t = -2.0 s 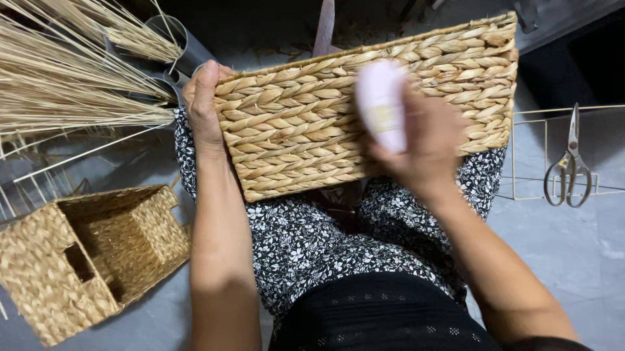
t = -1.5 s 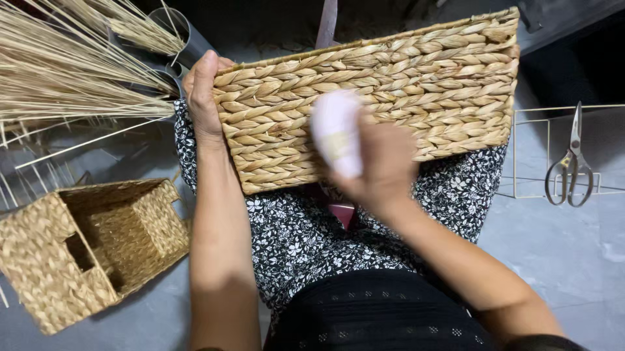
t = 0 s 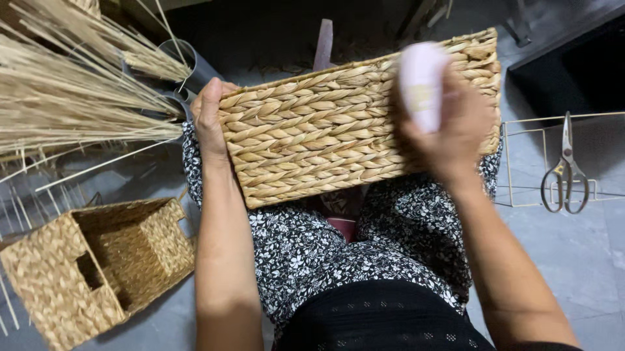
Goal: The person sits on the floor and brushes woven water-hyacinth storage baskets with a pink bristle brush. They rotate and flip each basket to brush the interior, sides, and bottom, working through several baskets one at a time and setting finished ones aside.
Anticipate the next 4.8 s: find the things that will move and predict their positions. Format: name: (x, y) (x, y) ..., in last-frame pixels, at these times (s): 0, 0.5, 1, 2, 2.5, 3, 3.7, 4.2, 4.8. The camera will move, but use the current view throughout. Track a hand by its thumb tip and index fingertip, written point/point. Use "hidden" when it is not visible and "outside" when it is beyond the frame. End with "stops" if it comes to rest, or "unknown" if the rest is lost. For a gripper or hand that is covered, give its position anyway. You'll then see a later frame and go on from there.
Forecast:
woven rectangular basket: (359, 122) (357, 126) (349, 131) (342, 130) (373, 98) (401, 69) (423, 60) (423, 63) (411, 72)
pink oval bristle brush: (422, 86) (509, 99) (508, 114) (507, 110) (521, 101) (514, 117) (606, 67) (521, 18) (384, 71)
left hand: (213, 83)/(235, 96) (223, 75)/(229, 72) (451, 52)/(434, 60) (441, 48)/(420, 62) (434, 10)/(419, 35) (272, 5)/(279, 46) (317, 10)/(316, 41) (317, 18)/(321, 43) outside
right hand: (403, 119)/(450, 70) (479, 118)/(538, 94) (502, 134)/(519, 109) (507, 122)/(516, 103) (534, 110)/(506, 93) (523, 133)/(509, 107) (579, 106)/outside (481, 66)/outside (373, 115)/(445, 22)

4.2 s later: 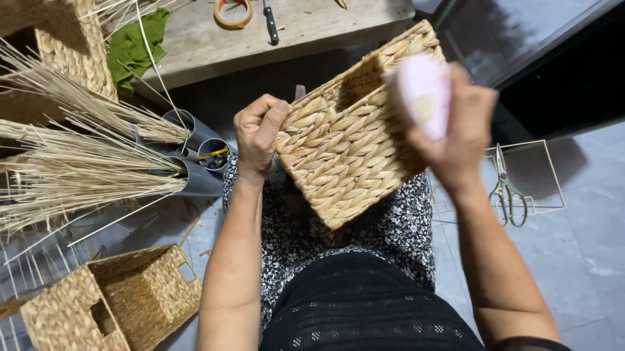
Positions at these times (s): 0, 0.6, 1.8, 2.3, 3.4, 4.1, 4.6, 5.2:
woven rectangular basket: (363, 127) (355, 134) (350, 112) (350, 113) (356, 116) (348, 121) (350, 125) (348, 117)
pink oval bristle brush: (422, 96) (332, 139) (364, 143) (442, 108) (312, 144) (367, 109) (432, 76) (299, 161)
left hand: (283, 104)/(288, 119) (272, 73)/(278, 89) (274, 72)/(273, 91) (279, 78)/(278, 93) (274, 78)/(271, 98) (269, 80)/(270, 100) (274, 90)/(273, 104) (264, 83)/(264, 102)
right hand: (404, 127)/(451, 73) (330, 168)/(366, 106) (347, 175)/(393, 119) (408, 137)/(462, 92) (317, 173)/(345, 112) (355, 143)/(404, 86) (410, 109)/(455, 61) (306, 192)/(327, 129)

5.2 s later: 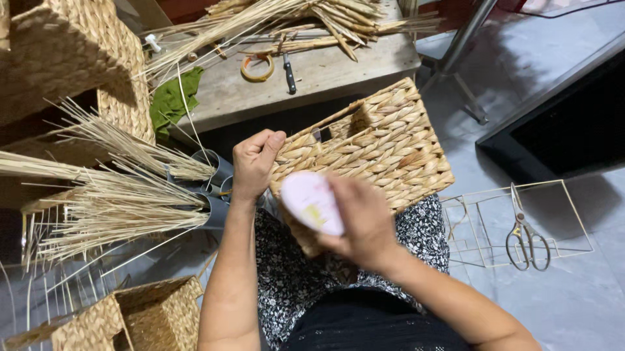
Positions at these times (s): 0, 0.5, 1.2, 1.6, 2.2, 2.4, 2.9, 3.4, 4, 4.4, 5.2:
woven rectangular basket: (359, 161) (361, 157) (365, 160) (365, 167) (362, 160) (363, 161) (362, 157) (353, 153) (348, 151) (300, 182) (353, 186)
pink oval bristle brush: (312, 203) (366, 181) (397, 148) (356, 147) (316, 222) (401, 173) (308, 241) (483, 161) (443, 182) (450, 185) (481, 183)
left hand: (283, 133)/(282, 148) (283, 126)/(284, 144) (288, 127)/(288, 145) (287, 134)/(285, 149) (283, 129)/(285, 146) (285, 128)/(286, 144) (280, 125)/(280, 143) (276, 116)/(278, 131) (370, 79)/(352, 89) (307, 100)/(300, 128) (235, 137)/(250, 158)
right hand: (320, 232)/(339, 174) (358, 211)/(395, 162) (378, 179)/(423, 131) (356, 174)/(387, 120) (325, 252)/(345, 195) (392, 199)/(429, 151) (319, 267)/(334, 209) (470, 175)/(493, 152) (442, 197)/(440, 176) (458, 195)/(450, 183) (491, 199)/(482, 173)

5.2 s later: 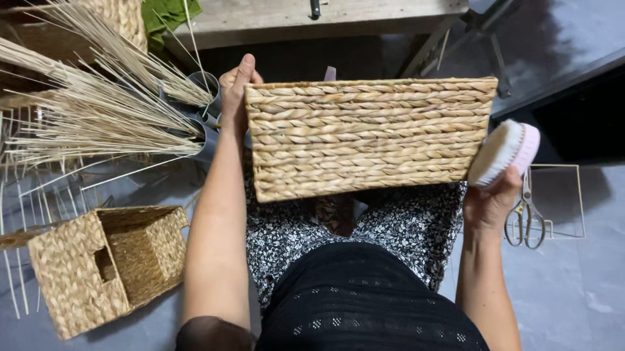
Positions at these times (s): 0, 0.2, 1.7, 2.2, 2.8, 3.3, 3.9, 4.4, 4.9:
woven rectangular basket: (369, 137) (353, 137) (364, 140) (364, 135) (365, 134) (361, 135) (363, 136) (355, 137) (347, 139)
pink oval bristle brush: (505, 154) (479, 159) (294, 145) (445, 110) (286, 146) (399, 124) (395, 159) (288, 174) (447, 137)
left hand: (245, 55)/(259, 86) (255, 66)/(274, 83) (275, 79)/(279, 98) (280, 76)/(284, 93) (274, 74)/(276, 91) (274, 75)/(277, 92) (271, 76)/(276, 94) (264, 80)/(267, 94) (267, 81)/(271, 96)
right hand: (513, 172)/(506, 144) (488, 175)/(483, 154) (306, 168)/(313, 126) (419, 132)/(459, 100) (302, 171)/(303, 129) (383, 147)/(418, 115) (388, 181)/(412, 147) (297, 200)/(299, 160) (420, 155)/(464, 124)

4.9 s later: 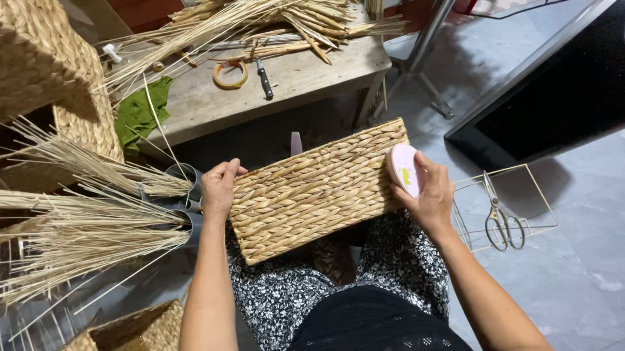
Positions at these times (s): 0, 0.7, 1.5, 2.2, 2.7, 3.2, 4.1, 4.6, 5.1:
woven rectangular basket: (320, 192) (324, 190) (323, 190) (323, 189) (325, 186) (326, 185) (301, 195) stops
pink oval bristle brush: (404, 171) (291, 226) (247, 250) (306, 211) (362, 178) (276, 231) (374, 173) (378, 178) (378, 178)
left hand: (236, 161)/(242, 172) (234, 163)/(239, 173) (230, 163)/(236, 174) (235, 161)/(240, 171) (240, 158)/(246, 168) (237, 155)/(243, 165) (246, 169)/(248, 163) unknown
right hand: (388, 191)/(414, 156) (308, 248)/(298, 209) (264, 273)/(243, 238) (316, 233)/(318, 196) (361, 204)/(374, 167) (296, 246)/(285, 210) (369, 194)/(385, 156) (371, 197)/(388, 162) (369, 196)/(387, 161)

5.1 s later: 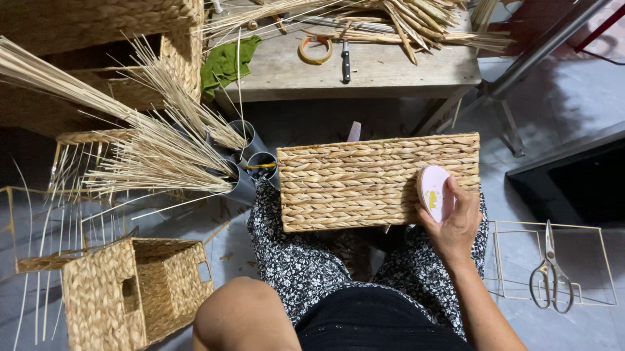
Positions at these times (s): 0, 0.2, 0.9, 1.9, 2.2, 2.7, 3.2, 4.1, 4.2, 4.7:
woven rectangular basket: (379, 183) (379, 183) (381, 179) (372, 166) (377, 159) (378, 168) stops
pink oval bristle brush: (436, 193) (435, 194) (407, 189) (496, 185) (515, 167) (508, 140) (402, 149) (359, 156) (318, 164) (497, 149)
left hand: outside outside/(302, 350) (312, 137)/(302, 148) (276, 163)/(279, 148) (266, 157)/(291, 147) (267, 128)/(281, 119) (292, 134)/(294, 126) (279, 135)/(293, 130) (279, 135)/(291, 130) (284, 132)/(295, 126)
right hand: (419, 208)/(453, 179) (420, 209)/(454, 180) (395, 207)/(423, 178) (500, 196)/(508, 181) (520, 179)/(528, 163) (507, 144)/(523, 134) (386, 165)/(424, 140) (354, 171)/(379, 139) (319, 182)/(335, 148) (483, 146)/(521, 133)

